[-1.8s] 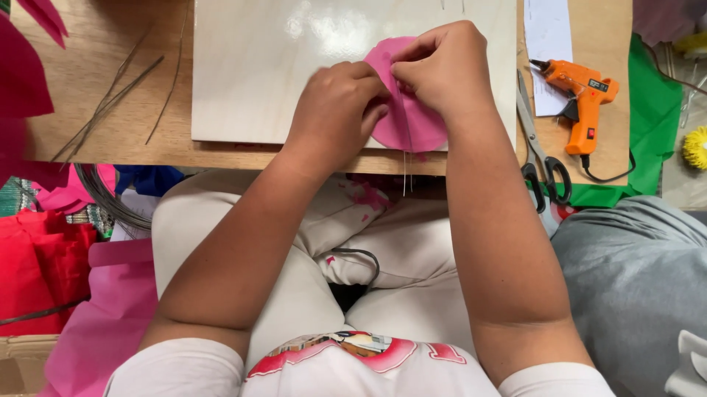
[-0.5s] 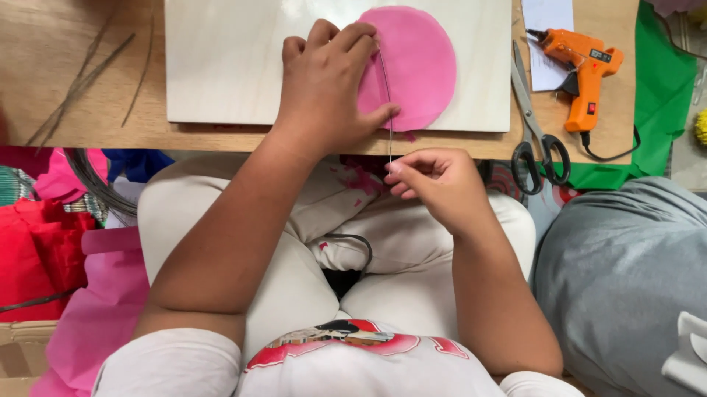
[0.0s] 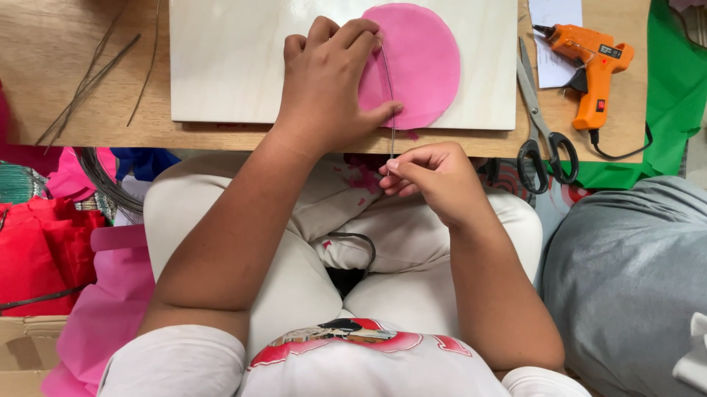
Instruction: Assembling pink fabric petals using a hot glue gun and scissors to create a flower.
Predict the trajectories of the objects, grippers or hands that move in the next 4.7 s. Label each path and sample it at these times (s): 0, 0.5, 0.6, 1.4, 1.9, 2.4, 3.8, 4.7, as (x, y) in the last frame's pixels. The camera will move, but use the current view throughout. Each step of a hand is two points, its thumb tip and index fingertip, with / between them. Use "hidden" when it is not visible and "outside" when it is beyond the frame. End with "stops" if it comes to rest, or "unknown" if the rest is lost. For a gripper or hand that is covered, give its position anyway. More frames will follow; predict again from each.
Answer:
thin metal wire: (392, 104) (392, 102) (393, 103) (407, 94) stops
left hand: (399, 111)/(374, 53) (401, 113)/(376, 48) (400, 112)/(379, 47) (391, 107)/(389, 56) (393, 110)/(410, 71) (399, 106)/(406, 81) (410, 120)/(405, 84) (411, 122)/(412, 82)
right hand: (388, 163)/(381, 171) (387, 163)/(386, 176) (390, 163)/(388, 177) (406, 163)/(399, 180) (405, 162)/(398, 177) stops

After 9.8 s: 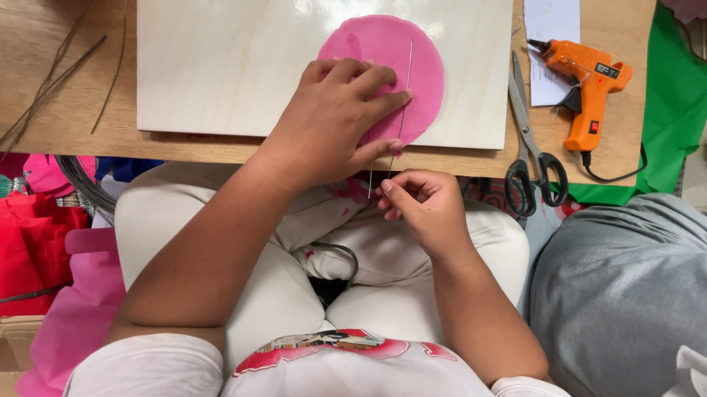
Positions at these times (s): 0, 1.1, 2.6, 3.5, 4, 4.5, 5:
thin metal wire: (403, 110) (406, 111) (397, 112) (395, 113) (394, 116) stops
left hand: (403, 150)/(404, 99) (395, 138)/(408, 98) (394, 134)/(402, 102) (389, 135)/(401, 104) (393, 139)/(398, 104) stops
right hand: (382, 183)/(378, 193) (379, 186)/(378, 195) (379, 185)/(381, 199) (378, 186)/(381, 198) (387, 190)/(390, 200) (399, 187)/(398, 206) (413, 211)/(410, 224)

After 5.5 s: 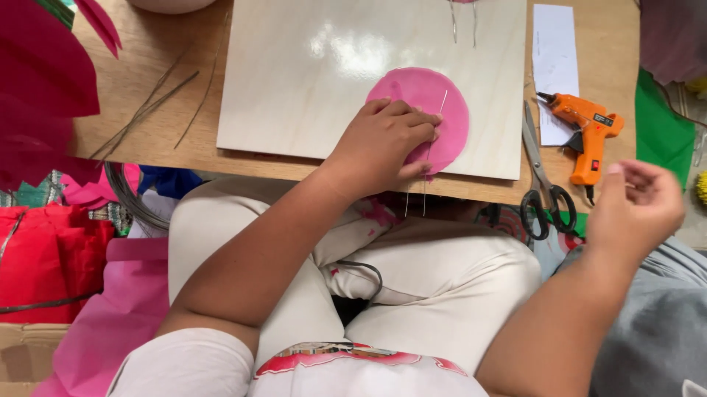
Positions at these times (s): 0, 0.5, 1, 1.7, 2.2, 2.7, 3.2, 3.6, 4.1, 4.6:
orange hot glue gun: (591, 124) (597, 120) (608, 106) (632, 81) outside (533, 106) (521, 101) (529, 100) (517, 104) (511, 110)
right hand: (617, 166)/(625, 163) (591, 136)/(589, 166) (585, 120)/(594, 132) (554, 117)/(619, 111) (646, 116)/(656, 103) (518, 123)/(516, 150) (511, 121)/(505, 142) (516, 117)/(506, 133) (504, 123)/(493, 136) (495, 130)/(491, 149)

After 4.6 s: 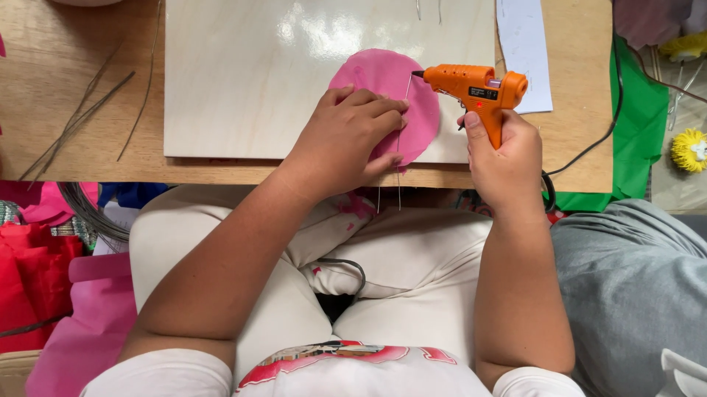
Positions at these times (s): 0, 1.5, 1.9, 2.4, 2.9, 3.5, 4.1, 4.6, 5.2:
orange hot glue gun: (481, 92) (480, 89) (479, 89) (469, 74) (460, 71) (569, 59) (569, 78) stops
right hand: (468, 113)/(465, 133) (478, 113)/(479, 133) (476, 112)/(481, 136) (466, 99)/(478, 118) (458, 97)/(476, 113) (578, 82)/(564, 76) (591, 98)/(583, 104) outside outside

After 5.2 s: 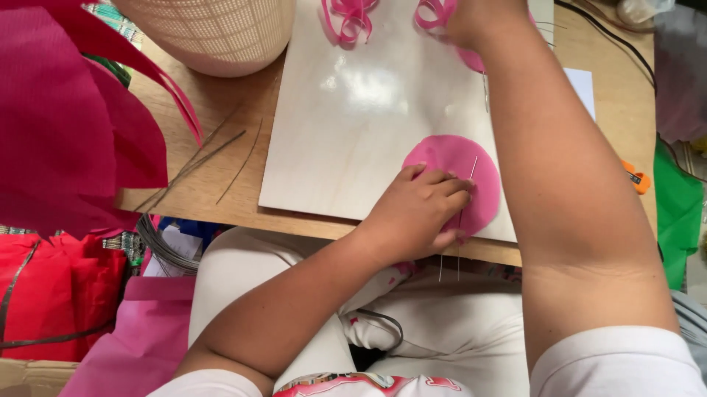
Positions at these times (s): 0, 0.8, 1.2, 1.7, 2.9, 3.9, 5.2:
narrow pink fabric strip: (431, 15) (439, 63) (520, 81) (595, 170) (545, 272) (496, 236) (498, 179)
right hand: (420, 22)/(464, 21) (457, 64)/(469, 39) (526, 114)/(529, 92) (602, 170)/(601, 171) (585, 283)/(576, 285) (510, 204)/(498, 195) (473, 156)/(475, 157)

